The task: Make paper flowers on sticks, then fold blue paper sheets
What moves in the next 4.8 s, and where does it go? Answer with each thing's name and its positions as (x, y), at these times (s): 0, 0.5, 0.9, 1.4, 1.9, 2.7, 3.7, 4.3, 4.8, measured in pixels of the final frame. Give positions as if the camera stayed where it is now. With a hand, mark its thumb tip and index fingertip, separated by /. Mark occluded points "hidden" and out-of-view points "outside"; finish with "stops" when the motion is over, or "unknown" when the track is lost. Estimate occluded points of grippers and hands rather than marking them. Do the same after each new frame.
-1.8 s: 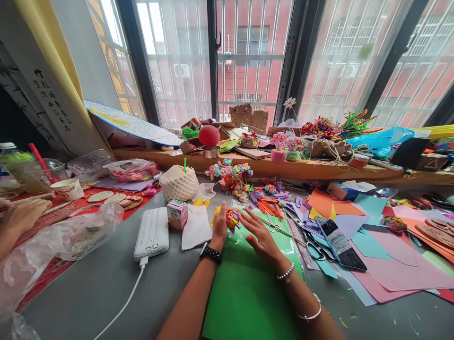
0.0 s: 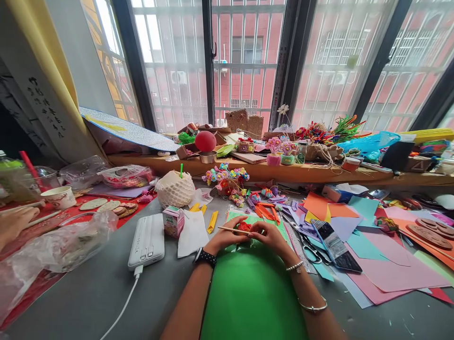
red-orange paper flower: (243, 229) (244, 230) (245, 227) (247, 224) (247, 224) (248, 225) (253, 219) (243, 230) (242, 229)
thin wooden stick: (245, 232) (252, 230) (252, 235) (262, 231) (265, 236) (266, 236) (252, 229) (241, 242) (241, 241)
left hand: (250, 240)/(250, 219) (240, 221)/(240, 220) (244, 232)/(245, 233) (245, 231)/(247, 230) (245, 231)/(247, 231) (244, 232)/(245, 233) (233, 213)/(232, 205) (243, 223)/(244, 213) (242, 223)/(244, 216)

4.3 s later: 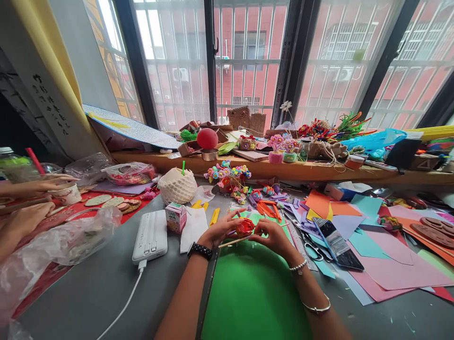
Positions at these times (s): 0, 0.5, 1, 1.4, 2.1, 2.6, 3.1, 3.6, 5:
red-orange paper flower: (245, 227) (244, 226) (240, 225) (240, 226) (241, 227) (241, 226) (237, 219) (242, 223) (239, 216)
thin wooden stick: (243, 239) (243, 238) (247, 232) (244, 235) (243, 238) (243, 238) (270, 208) (261, 225) (261, 230)
left hand: (245, 220)/(246, 210) (244, 220)/(246, 213) (242, 215)/(244, 218) (242, 217)/(242, 216) (243, 219)/(244, 217) (244, 220)/(245, 219) (237, 212)/(238, 210) (242, 218)/(243, 213) (242, 219)/(239, 208)
right hand: (249, 237)/(257, 238) (247, 236)/(256, 237) (244, 234)/(252, 237) (243, 235)/(253, 237) (244, 237)/(253, 238) (245, 237)/(253, 238) (270, 212)/(270, 220) (254, 224)/(252, 218) (261, 227)/(262, 228)

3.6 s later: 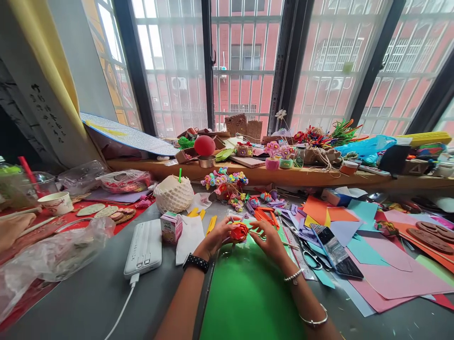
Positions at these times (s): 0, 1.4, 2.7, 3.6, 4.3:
red-orange paper flower: (239, 232) (237, 225) hidden (244, 223) (247, 225)
thin wooden stick: (258, 233) (259, 239) (265, 236) (290, 251) (290, 251)
right hand: (252, 233)/(249, 226) (259, 236)/(260, 237) (260, 233)/(260, 230) (251, 233)/(251, 238) (252, 230)/(252, 237)

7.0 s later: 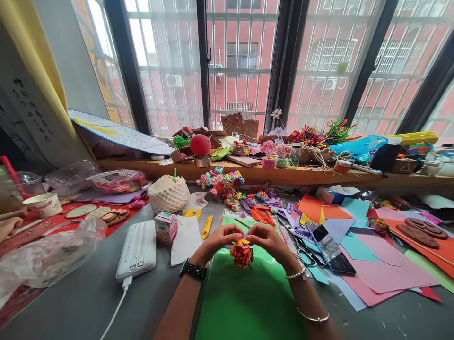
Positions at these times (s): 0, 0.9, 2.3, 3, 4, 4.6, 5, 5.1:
red-orange paper flower: (242, 253) (241, 260) (243, 264) (242, 265) (244, 233) stops
left hand: (245, 236)/(244, 238) (242, 248)/(243, 247) (242, 254)/(239, 250) (242, 256)/(239, 250) (240, 225)/(246, 226) (242, 222)/(246, 225) stops
right hand: (247, 237)/(249, 239) (245, 246)/(245, 244) (245, 253)/(245, 250) (244, 253)/(246, 251) (250, 226)/(246, 227) (252, 224)/(249, 224) stops

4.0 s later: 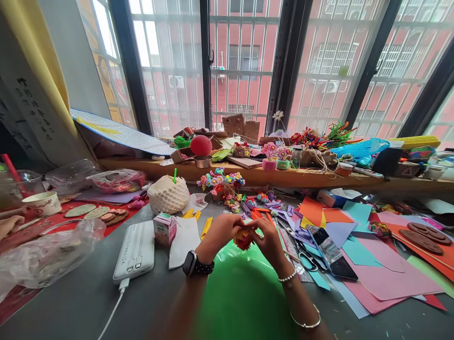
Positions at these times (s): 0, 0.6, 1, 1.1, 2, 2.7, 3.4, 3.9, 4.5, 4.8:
red-orange paper flower: (244, 235) (246, 235) (247, 235) (247, 235) (247, 234) (245, 233) (242, 229) (240, 230) (233, 227) (233, 228)
left hand: (240, 227)/(246, 229) (241, 224)/(246, 227) (244, 223)/(247, 227) (242, 223)/(247, 226) (245, 221)/(247, 222) (240, 219)/(246, 214) (246, 224)/(243, 226) (238, 217)/(240, 228) (229, 214)/(232, 225) (228, 214)/(232, 223)
right hand: (250, 229)/(246, 229) (252, 226)/(249, 226) (251, 226)/(251, 226) (250, 225)/(250, 226) (252, 223)/(249, 224) (250, 224)/(247, 223) (251, 224)/(249, 224) (249, 227)/(246, 228) (246, 242)/(237, 222) (246, 242)/(236, 224)

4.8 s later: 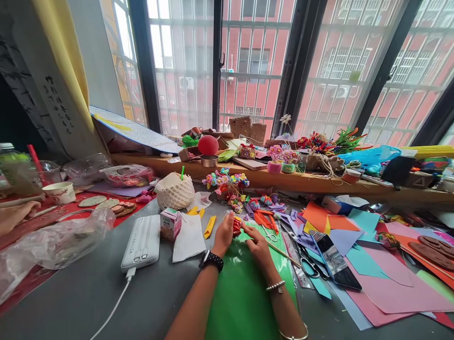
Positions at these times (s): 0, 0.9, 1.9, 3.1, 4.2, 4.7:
red-orange paper flower: (236, 227) (233, 225) (235, 225) (248, 225) (248, 230) (248, 229)
left hand: (232, 212)/(235, 222) (233, 208)/(234, 218) (235, 211)/(233, 223) (252, 237)/(249, 214) (255, 242)/(255, 219) (256, 242)/(255, 224)
right hand: (248, 241)/(239, 223) (251, 241)/(244, 219) (249, 241)/(239, 224) (254, 231)/(256, 224) (256, 228)/(254, 225) (260, 225)/(257, 228)

